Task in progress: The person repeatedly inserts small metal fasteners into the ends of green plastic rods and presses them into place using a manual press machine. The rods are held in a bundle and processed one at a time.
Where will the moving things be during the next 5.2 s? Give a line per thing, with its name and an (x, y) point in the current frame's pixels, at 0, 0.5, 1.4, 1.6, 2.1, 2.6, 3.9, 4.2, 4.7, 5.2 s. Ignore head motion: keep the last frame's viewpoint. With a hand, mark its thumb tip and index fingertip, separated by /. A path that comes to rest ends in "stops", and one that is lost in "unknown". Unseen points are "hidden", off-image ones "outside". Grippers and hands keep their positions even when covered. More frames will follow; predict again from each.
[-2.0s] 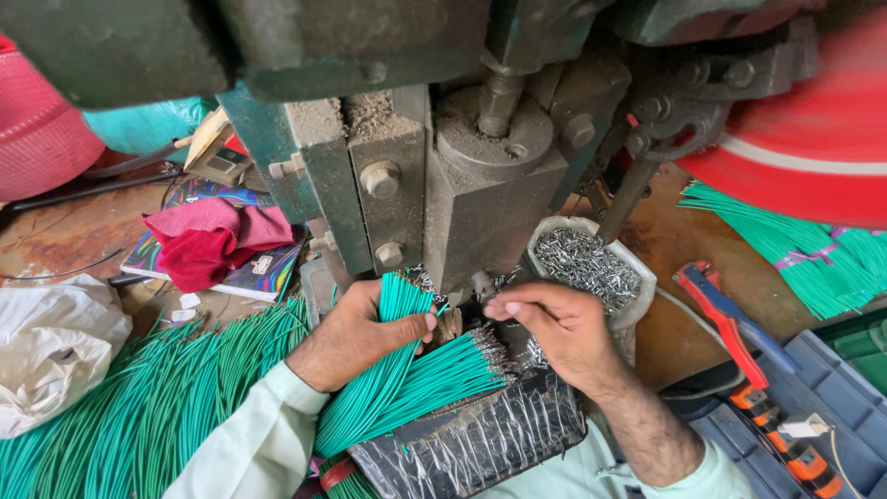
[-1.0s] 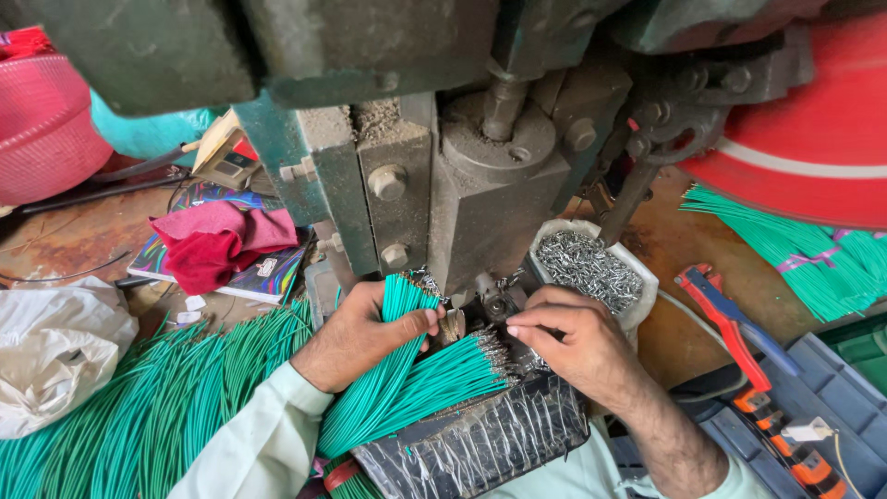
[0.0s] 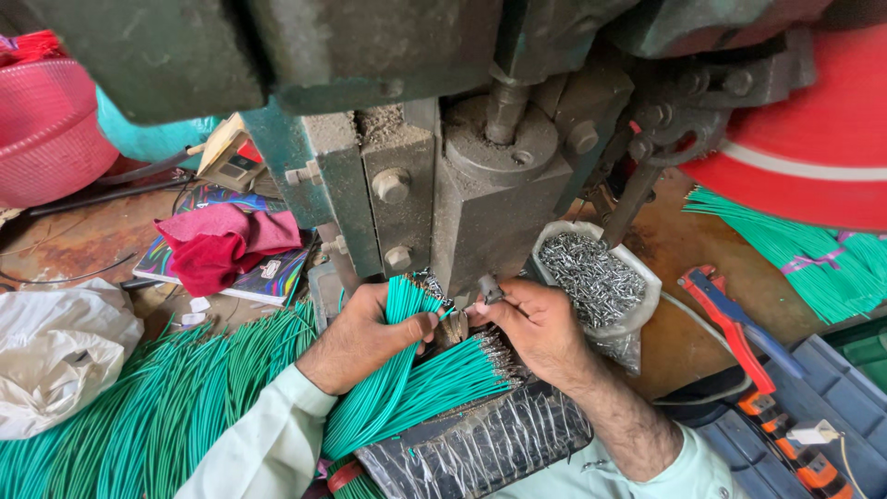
right hand: (481, 308)/(472, 305) (474, 307)/(468, 301) (530, 314)/(517, 306) (489, 309)/(481, 300) (476, 311)/(470, 306) (542, 353)/(545, 344) (508, 342)/(499, 332) (523, 349)/(524, 342) (485, 309)/(478, 299) (475, 308)/(467, 303)

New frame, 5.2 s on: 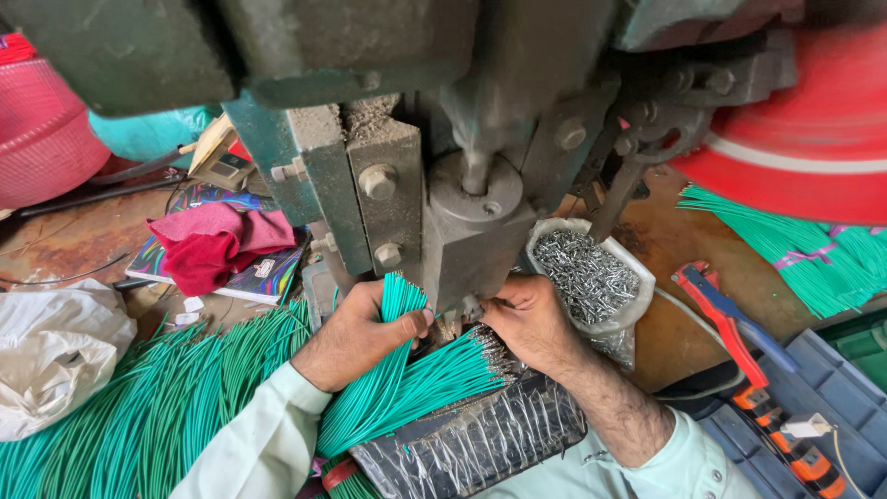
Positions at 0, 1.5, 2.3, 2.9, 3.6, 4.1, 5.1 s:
right hand: (469, 305)/(461, 301) (469, 311)/(466, 308) (488, 324)/(476, 314) (518, 307)/(509, 299) (472, 307)/(466, 304) (536, 330)/(533, 321) (470, 310)/(465, 302)

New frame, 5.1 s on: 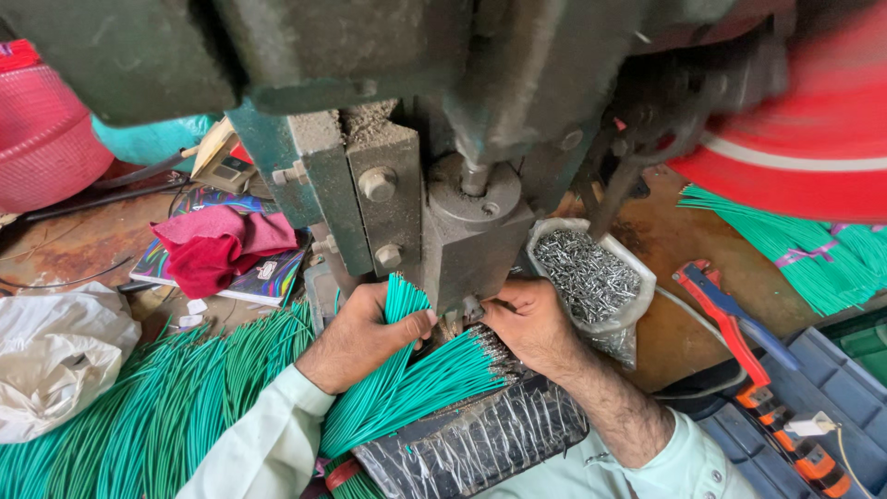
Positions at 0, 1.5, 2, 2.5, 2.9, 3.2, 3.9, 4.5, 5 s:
right hand: (470, 310)/(464, 302) (527, 306)/(513, 297) (470, 311)/(468, 309) (469, 315)/(464, 308) (536, 329)/(531, 319) (518, 307)/(506, 299) (471, 312)/(463, 305) (540, 337)/(539, 331) (476, 310)/(474, 307)

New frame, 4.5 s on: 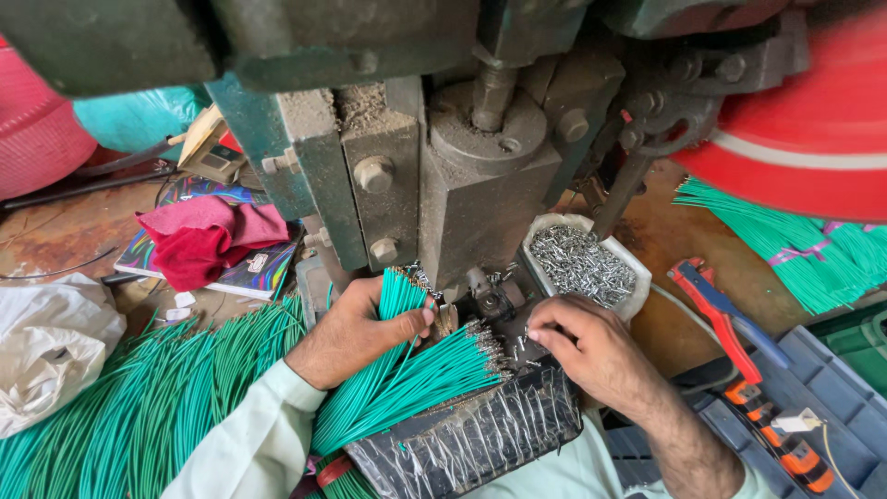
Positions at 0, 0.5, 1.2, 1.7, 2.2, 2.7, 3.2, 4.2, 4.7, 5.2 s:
right hand: (536, 335)/(535, 328) (472, 306)/(470, 303) (478, 321)/(470, 312) (519, 308)/(512, 300) (465, 308)/(462, 306) (486, 326)/(476, 315) (511, 319)/(501, 310) (476, 322)/(468, 316) (511, 327)/(504, 317) (468, 306)/(466, 304)

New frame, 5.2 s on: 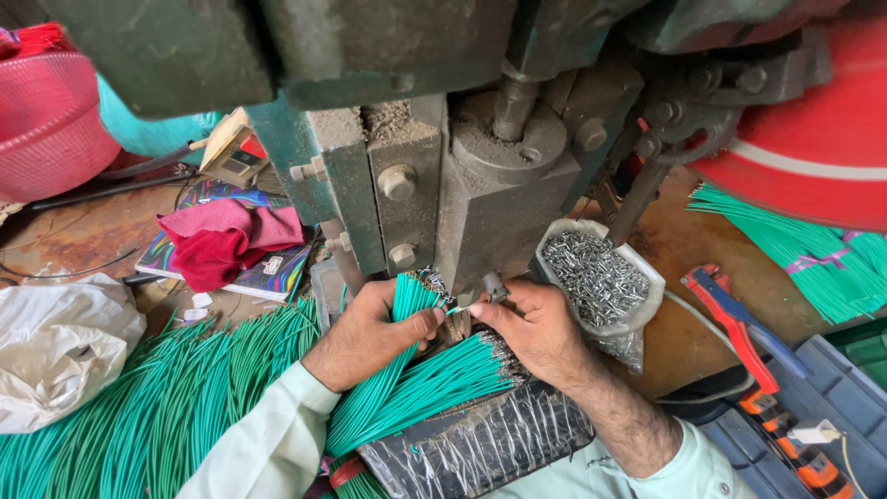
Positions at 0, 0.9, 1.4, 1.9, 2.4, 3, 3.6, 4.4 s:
right hand: (478, 309)/(475, 307) (547, 363)/(551, 357) (481, 308)/(474, 300) (477, 314)/(471, 306) (600, 286)/(593, 271) (553, 348)/(548, 343) (484, 306)/(478, 301) (483, 322)/(476, 313)

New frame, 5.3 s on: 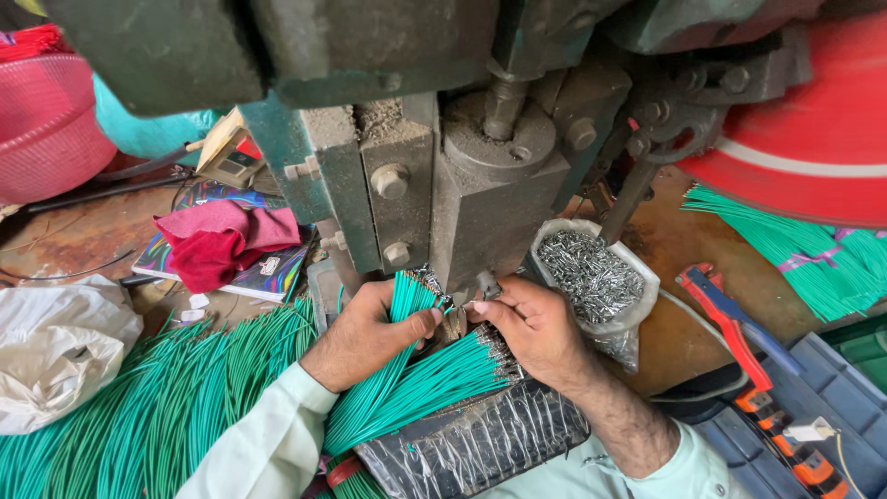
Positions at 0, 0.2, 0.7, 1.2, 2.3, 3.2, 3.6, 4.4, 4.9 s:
right hand: (483, 308)/(473, 301) (472, 310)/(469, 307) (473, 310)/(467, 303) (536, 325)/(536, 318) (476, 317)/(469, 309) (488, 304)/(479, 298) (474, 307)/(472, 305) (547, 323)/(545, 317) (475, 309)/(471, 306)

